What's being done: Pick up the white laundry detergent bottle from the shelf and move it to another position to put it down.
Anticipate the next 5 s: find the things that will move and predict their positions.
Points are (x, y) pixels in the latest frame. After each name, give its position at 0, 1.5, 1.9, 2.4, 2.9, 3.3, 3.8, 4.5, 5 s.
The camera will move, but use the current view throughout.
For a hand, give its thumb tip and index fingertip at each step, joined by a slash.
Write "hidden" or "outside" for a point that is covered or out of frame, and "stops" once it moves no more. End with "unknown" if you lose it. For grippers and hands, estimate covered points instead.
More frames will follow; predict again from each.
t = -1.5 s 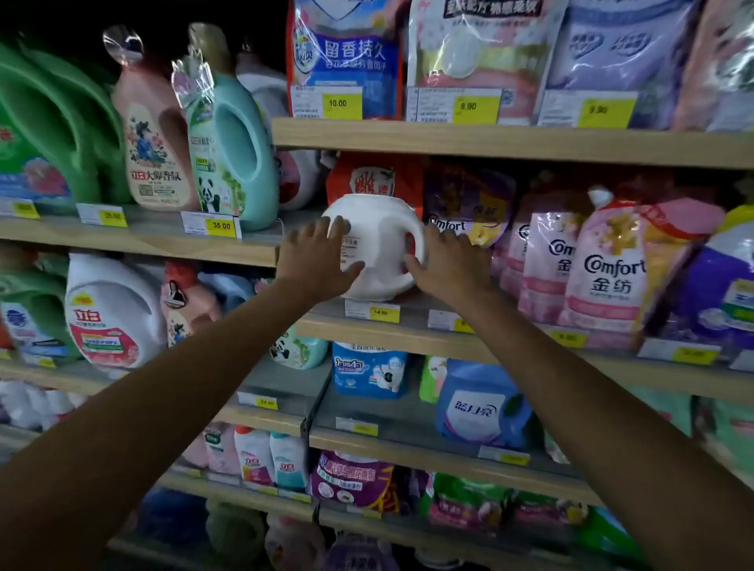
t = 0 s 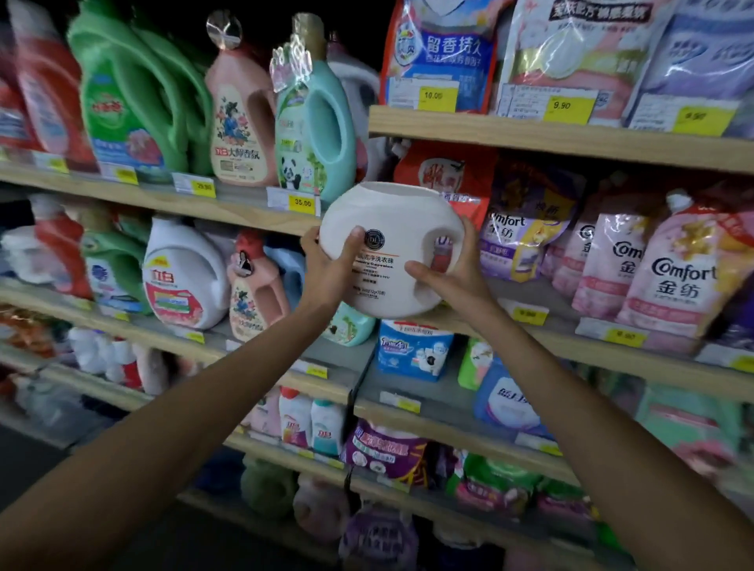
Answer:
white round detergent bottle: (391, 250) outside outside outside outside outside outside stops
left hand: (361, 227)/(327, 226) outside outside outside outside outside outside outside outside
right hand: (406, 265)/(452, 218) outside/(13, 257) outside outside outside/(23, 205) outside/(27, 199) outside/(44, 200) (4, 219)/(43, 203) outside/(41, 206)

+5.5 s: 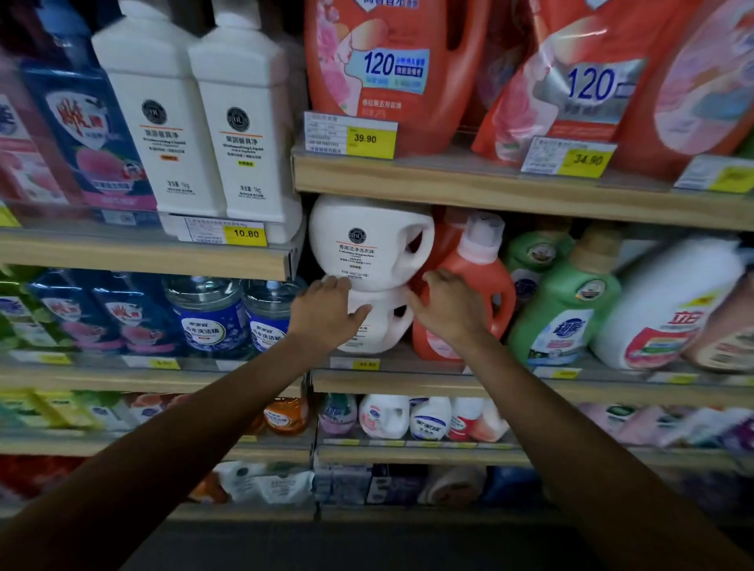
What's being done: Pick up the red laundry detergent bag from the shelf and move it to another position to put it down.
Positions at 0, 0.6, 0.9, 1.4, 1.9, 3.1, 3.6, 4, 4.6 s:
red spouted detergent bag: (580, 73) (580, 73) (580, 73) (591, 15) (574, 26) outside outside outside outside
left hand: (366, 303)/(346, 284) (572, 223)/(543, 180) (666, 90)/(626, 30) (594, 41)/outside (566, 70)/(553, 50) outside outside outside outside
right hand: (411, 285)/(427, 282) (614, 225)/(625, 207) (751, 107)/outside (654, 21)/outside (615, 61)/(639, 48) outside outside outside outside

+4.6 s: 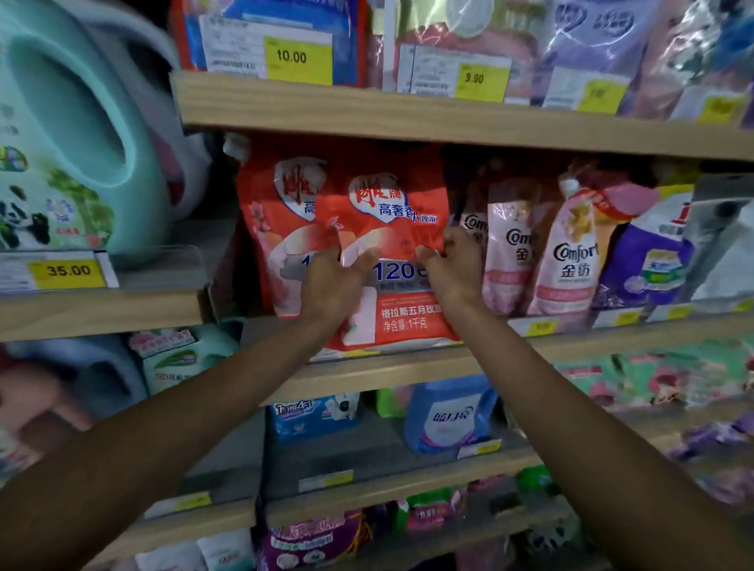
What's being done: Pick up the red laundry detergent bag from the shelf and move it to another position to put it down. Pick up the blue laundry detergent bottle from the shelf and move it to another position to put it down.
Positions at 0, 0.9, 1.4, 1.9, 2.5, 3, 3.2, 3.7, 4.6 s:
red spouted detergent bag: (389, 247) (322, 240) (316, 241) (318, 238) (322, 293) stops
blue detergent bottle with white cap: (450, 414) (450, 414) (450, 414) (450, 414) (450, 414) (450, 414) (450, 414) (454, 403) (392, 418)
left hand: (372, 242)/(362, 255) (308, 262)/(304, 258) (307, 278)/(294, 269) (317, 316)/(280, 292) (359, 447)/(335, 391) (421, 482)/(402, 425) (440, 468)/(417, 416) (451, 428)/(404, 390) (409, 450)/(380, 427)
right hand: (420, 250)/(434, 249) (352, 257)/(363, 260) (353, 265)/(363, 262) (363, 291)/(374, 271) (404, 438)/(404, 400) (469, 464)/(473, 432) (492, 447)/(495, 420) (476, 412)/(490, 388) (434, 408)/(432, 388)

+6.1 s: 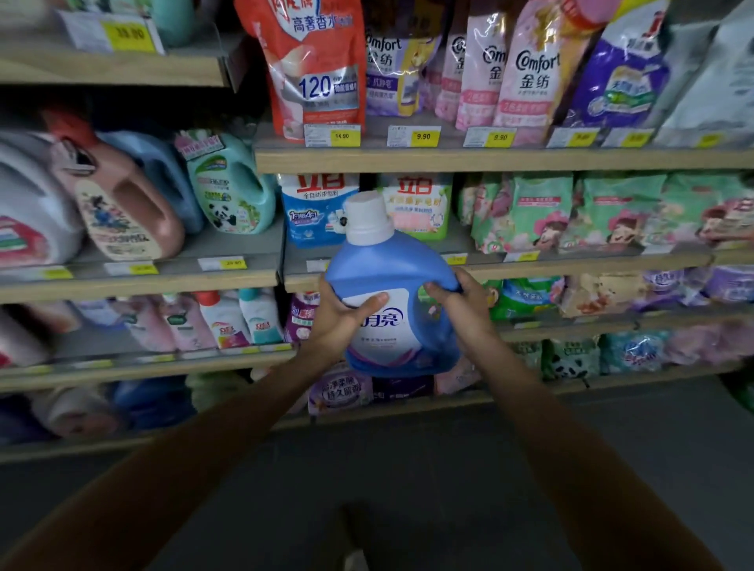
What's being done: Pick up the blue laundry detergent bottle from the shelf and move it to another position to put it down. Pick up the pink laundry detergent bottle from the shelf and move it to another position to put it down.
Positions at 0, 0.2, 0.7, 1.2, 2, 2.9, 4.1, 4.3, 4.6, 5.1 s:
blue detergent bottle with white cap: (389, 300) (343, 358) (104, 469) outside (12, 381) (69, 331) (70, 334) (80, 339) stops
left hand: (382, 297)/(349, 271) (331, 356)/(295, 330) (79, 470)/(44, 459) outside outside (42, 337)/(31, 315) (21, 357)/(15, 346) outside outside outside
right hand: (427, 284)/(430, 278) (379, 336)/(381, 324) (144, 425)/(146, 415) outside (18, 371)/(51, 356) (65, 331)/(89, 313) (49, 344)/(76, 340) (11, 338)/(40, 328) outside outside

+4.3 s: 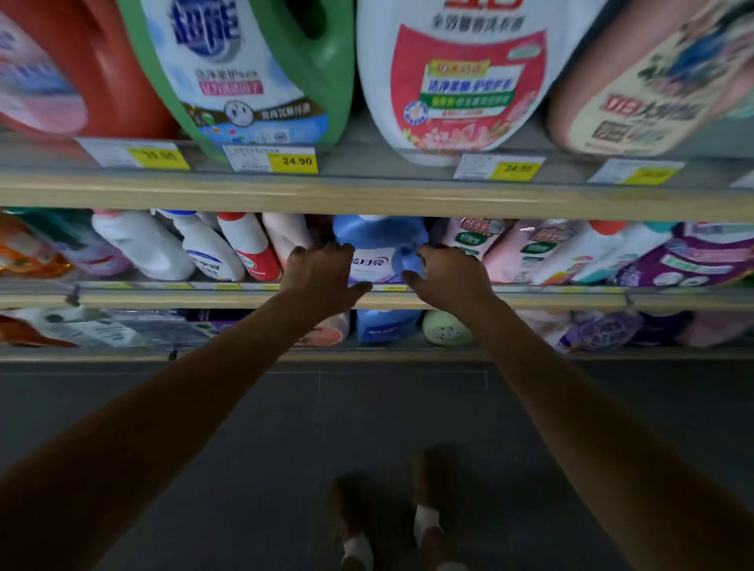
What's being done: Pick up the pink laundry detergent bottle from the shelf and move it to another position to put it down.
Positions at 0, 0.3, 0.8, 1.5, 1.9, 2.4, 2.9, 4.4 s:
pink detergent bottle: (654, 77) (654, 77) (654, 77) (654, 77) (588, 57) (560, 77) (563, 84) hidden
left hand: (369, 279)/(348, 247) (387, 248)/(368, 201) outside outside outside (687, 75)/outside (712, 110)/(691, 88) unknown
right hand: (403, 267)/(419, 250) (452, 239)/(469, 221) outside outside outside (698, 81)/(743, 33) outside unknown

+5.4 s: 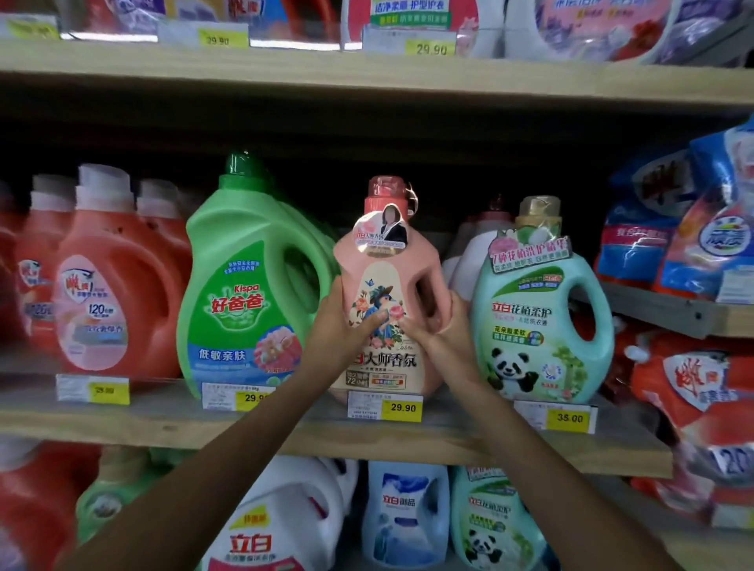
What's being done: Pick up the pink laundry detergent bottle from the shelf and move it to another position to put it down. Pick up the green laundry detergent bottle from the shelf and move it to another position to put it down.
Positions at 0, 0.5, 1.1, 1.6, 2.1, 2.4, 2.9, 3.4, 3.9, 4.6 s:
mint green panda detergent bottle: (540, 318) (540, 318) (509, 314) (488, 313) (495, 305) (477, 289) (481, 392) (481, 511) (485, 523) (485, 544)
left hand: (385, 312)/(363, 286) (411, 349)/(375, 308) (543, 321)/(488, 268) (530, 316)/(509, 291) (556, 332)/(514, 294) (550, 320)/(470, 275) (527, 467)/(457, 403) outside/(471, 540) outside/(475, 535) outside/(481, 530)
right hand: (398, 322)/(431, 287) (452, 366)/(471, 344) (565, 316)/(599, 292) (542, 318)/(576, 290) (560, 334)/(599, 286) (551, 316)/(598, 230) (542, 466)/(592, 361) outside/(578, 530) outside/(570, 533) outside/(553, 529)

